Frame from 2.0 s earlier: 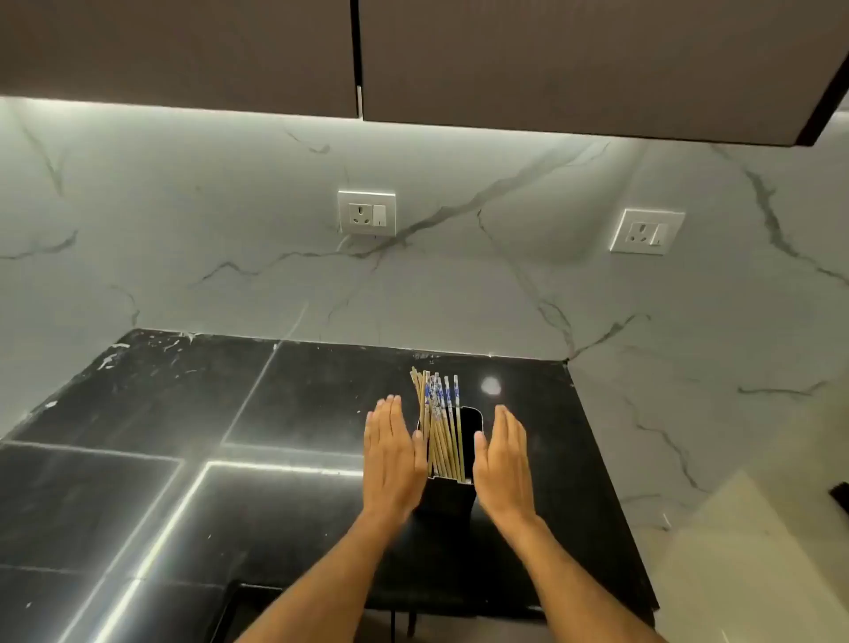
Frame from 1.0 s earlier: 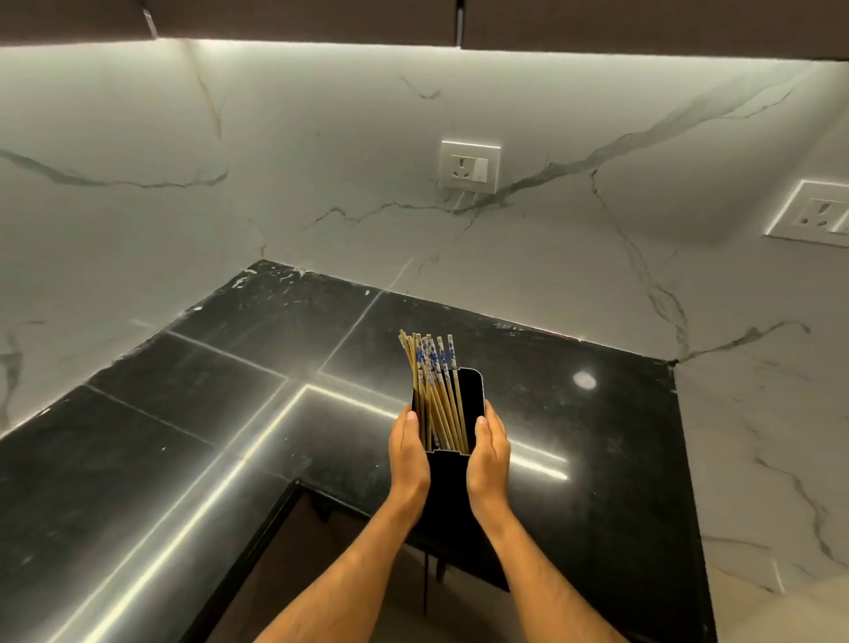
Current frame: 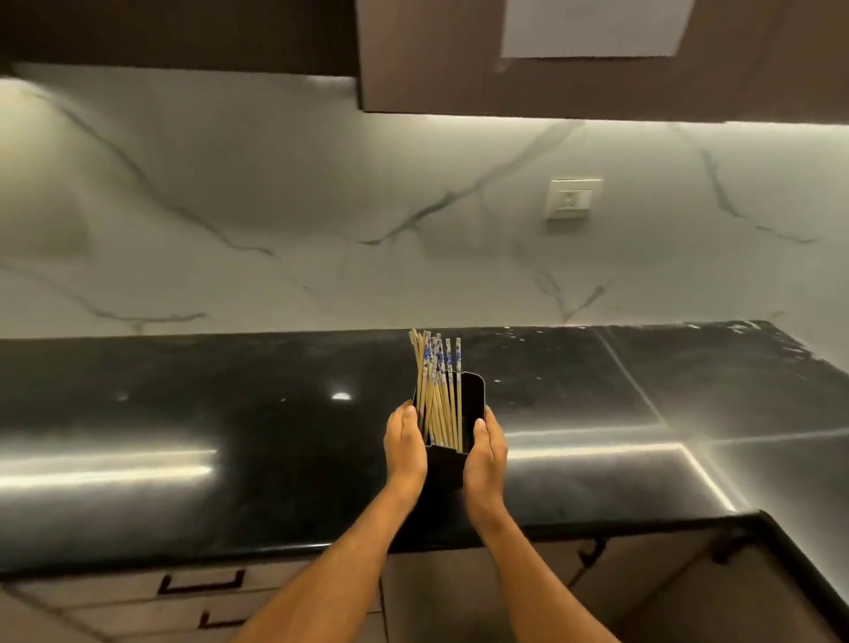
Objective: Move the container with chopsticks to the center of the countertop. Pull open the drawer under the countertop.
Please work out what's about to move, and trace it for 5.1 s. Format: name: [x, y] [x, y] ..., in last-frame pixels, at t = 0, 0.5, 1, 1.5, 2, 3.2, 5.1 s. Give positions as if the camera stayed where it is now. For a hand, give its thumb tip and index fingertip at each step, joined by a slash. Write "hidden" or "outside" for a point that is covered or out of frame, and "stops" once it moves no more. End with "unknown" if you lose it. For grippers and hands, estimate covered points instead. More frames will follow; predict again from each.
black rectangular container: [448, 440] [272, 449] [219, 435] [211, 427] [213, 429] [203, 437] [203, 437]
brown drawer with white interior and black handle: [202, 581] [202, 581] [202, 581] [202, 581] [202, 581] [196, 590] outside
left hand: [411, 408]/[422, 404] [223, 431]/[244, 422] [176, 420]/[200, 415] [167, 411]/[188, 403] [157, 406]/[167, 397] [139, 624]/[152, 593] outside
right hand: [480, 422]/[470, 405] [302, 424]/[301, 408] [246, 410]/[244, 393] [235, 405]/[237, 389] [240, 404]/[259, 393] [195, 635]/[201, 605] outside

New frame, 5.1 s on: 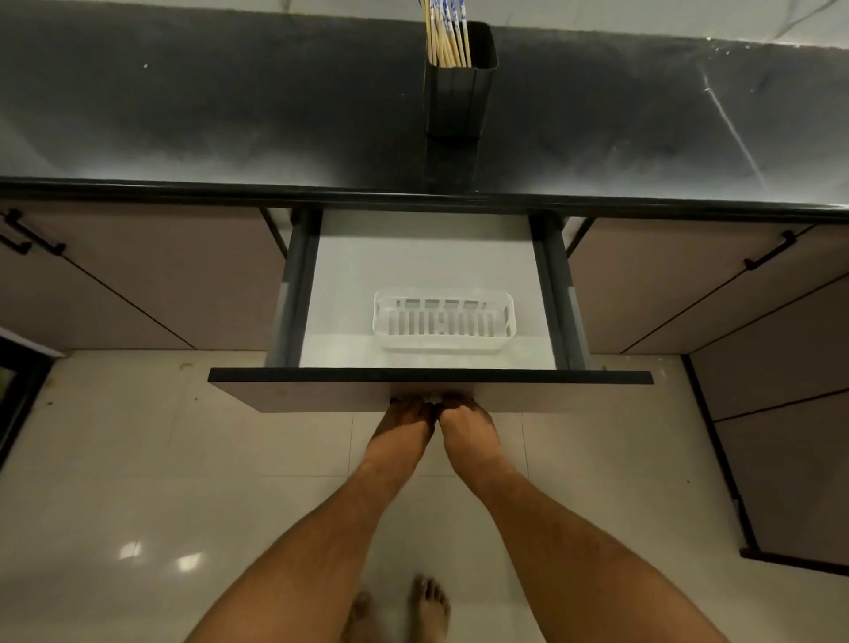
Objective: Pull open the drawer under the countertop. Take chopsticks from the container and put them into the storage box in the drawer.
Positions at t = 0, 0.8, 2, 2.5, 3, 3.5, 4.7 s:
brown drawer with white interior and black handle: [430, 378] [439, 344] [439, 344] [439, 344] [439, 344] hidden hidden
left hand: [443, 438]/[439, 426] [426, 441]/[419, 408] [480, 151]/[450, 90] [453, 19]/outside outside outside outside/[434, 20]
right hand: [444, 425]/[437, 405] [464, 430]/[469, 396] [541, 173]/[578, 112] [504, 48]/outside [455, 7]/outside outside [436, 9]/[448, 10]

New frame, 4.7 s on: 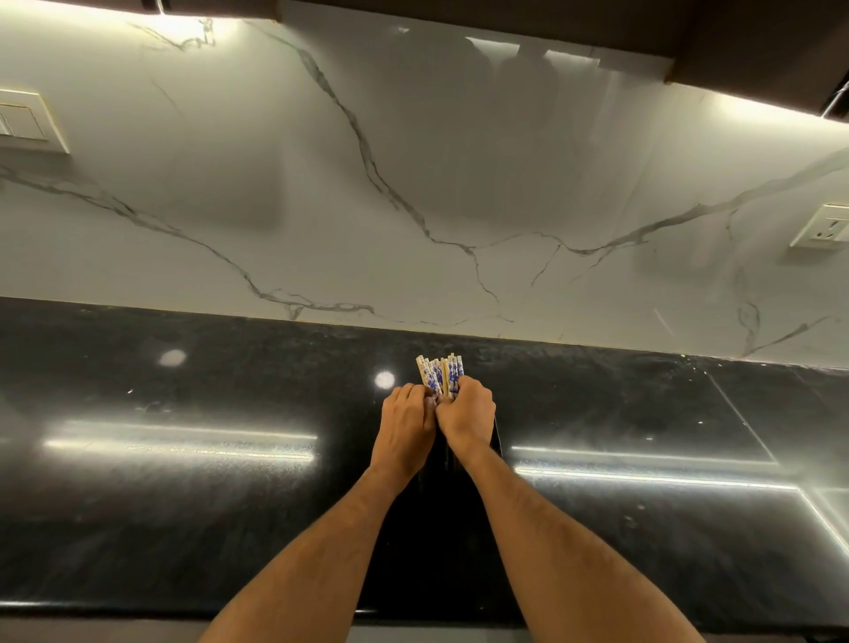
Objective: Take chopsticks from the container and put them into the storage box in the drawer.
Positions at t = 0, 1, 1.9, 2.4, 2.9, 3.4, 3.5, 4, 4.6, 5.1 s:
bunch of wooden chopsticks with blue-white ends: [450, 404] [471, 387] [475, 377] [478, 404] [480, 414] [469, 409] [465, 403] [460, 398] [440, 356] [471, 362]
left hand: [428, 394]/[434, 406] [465, 389]/[460, 370] [466, 398]/[478, 402] [463, 417]/[470, 422] [464, 432]/[477, 444] [464, 411]/[483, 415] [460, 391]/[486, 389] [455, 393]/[479, 394] [448, 358]/[462, 352] [481, 371]/[493, 365]
right hand: [436, 393]/[448, 390] [473, 357]/[467, 351] [490, 350]/[482, 350] [498, 353]/[488, 356] [490, 365]/[489, 367] [470, 376]/[449, 365] [460, 421]/[440, 402] [454, 446]/[434, 410] [532, 395]/[523, 392] [518, 413]/[461, 398]

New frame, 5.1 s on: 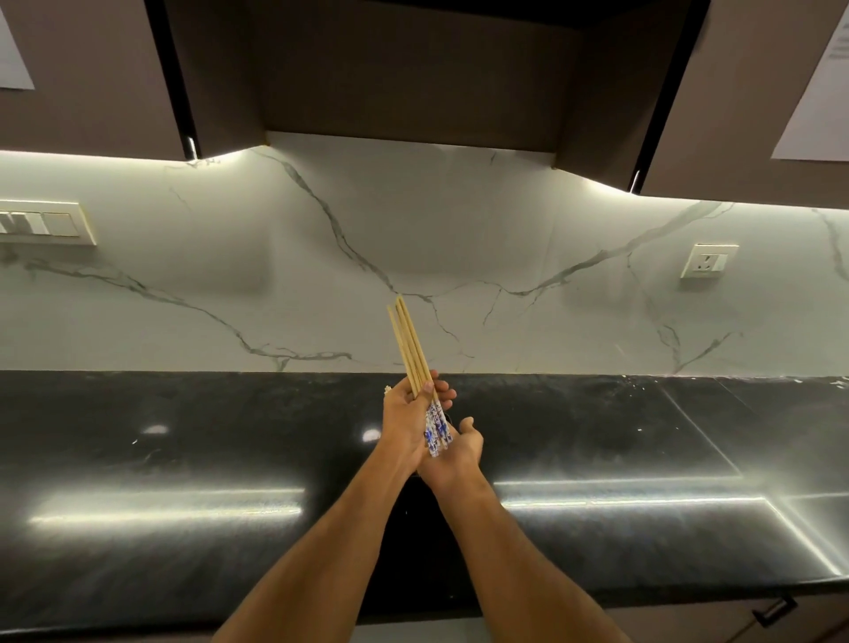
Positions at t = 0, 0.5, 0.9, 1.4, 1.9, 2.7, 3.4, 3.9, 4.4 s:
bunch of wooden chopsticks with blue-white ends: [421, 378] [428, 376] [428, 403] [440, 431] [442, 436] [435, 478] [426, 495] [421, 631] outside
left hand: [428, 383]/[437, 379] [436, 387]/[443, 383] [433, 413]/[442, 411] [445, 439]/[453, 432] [448, 448]/[456, 443] [414, 478]/[418, 476] [386, 493]/[389, 494] [379, 642]/[385, 634] outside
right hand: [460, 416]/[416, 408] [456, 418]/[424, 399] [444, 374]/[428, 393] [439, 411]/[435, 408] [435, 412]/[431, 410] [439, 466]/[435, 460] [462, 507]/[458, 502] [454, 638]/[450, 635] outside

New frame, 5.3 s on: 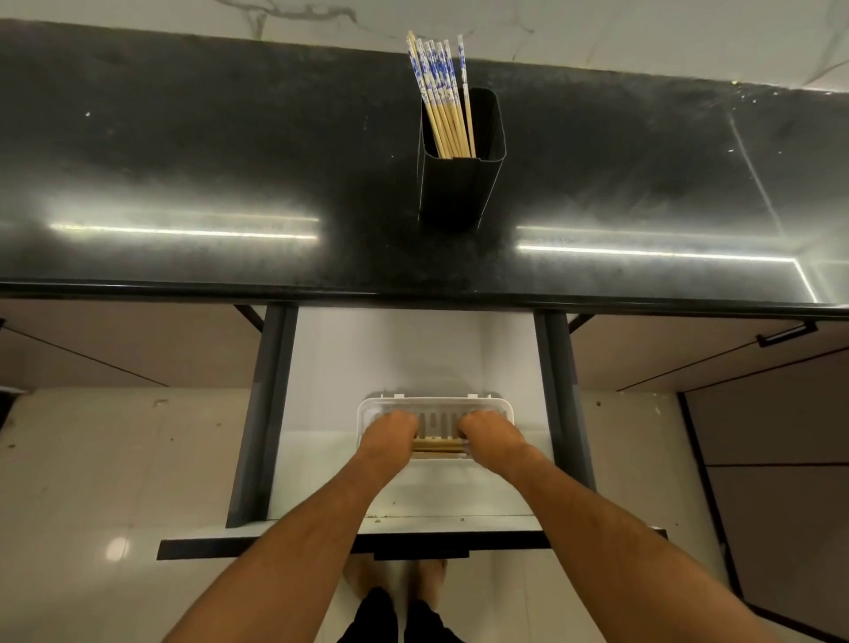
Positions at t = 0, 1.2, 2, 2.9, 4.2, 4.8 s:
left hand: [405, 438]/[410, 438] [399, 426]/[402, 424] [398, 427]/[404, 412] [345, 424]/[356, 439] [346, 411]/[356, 434] [426, 478]/[416, 424]
right hand: [469, 439]/[463, 431] [470, 430]/[466, 430] [468, 439]/[464, 428] [524, 406]/[509, 427] [515, 400]/[509, 418] [443, 481]/[448, 429]

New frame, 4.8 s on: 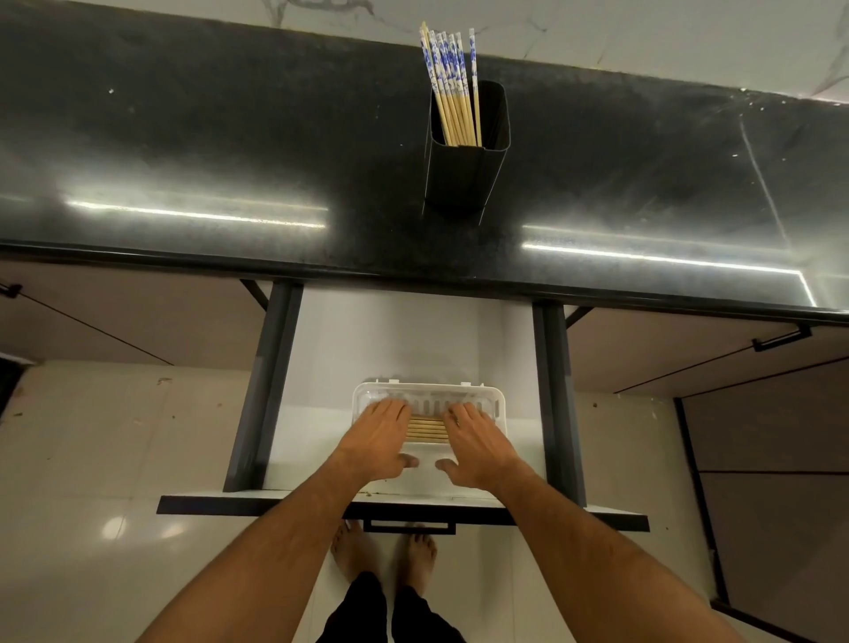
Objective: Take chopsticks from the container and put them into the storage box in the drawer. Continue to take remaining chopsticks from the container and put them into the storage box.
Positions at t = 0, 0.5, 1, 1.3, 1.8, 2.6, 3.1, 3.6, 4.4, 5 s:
bunch of wooden chopsticks with blue-white ends: hidden hidden hidden hidden hidden hidden [451, 60] [455, 64] [471, 15] [458, 63]
left hand: [418, 458]/[411, 406] [404, 445]/[402, 403] [430, 397]/[424, 358] [430, 299]/[420, 247] [459, 97]/[450, 61] [434, 71]/[441, 79] [426, 56]/[430, 70] [440, 66]/[441, 71] [484, 24]/[493, 42] [476, 58]/[482, 82]
right hand: [435, 461]/[442, 412] [450, 448]/[440, 413] [441, 402]/[455, 362] [460, 307]/[485, 261] [491, 91]/[510, 51] [438, 76]/[438, 61] [446, 67]/[445, 70] [453, 78]/[452, 70] outside outside

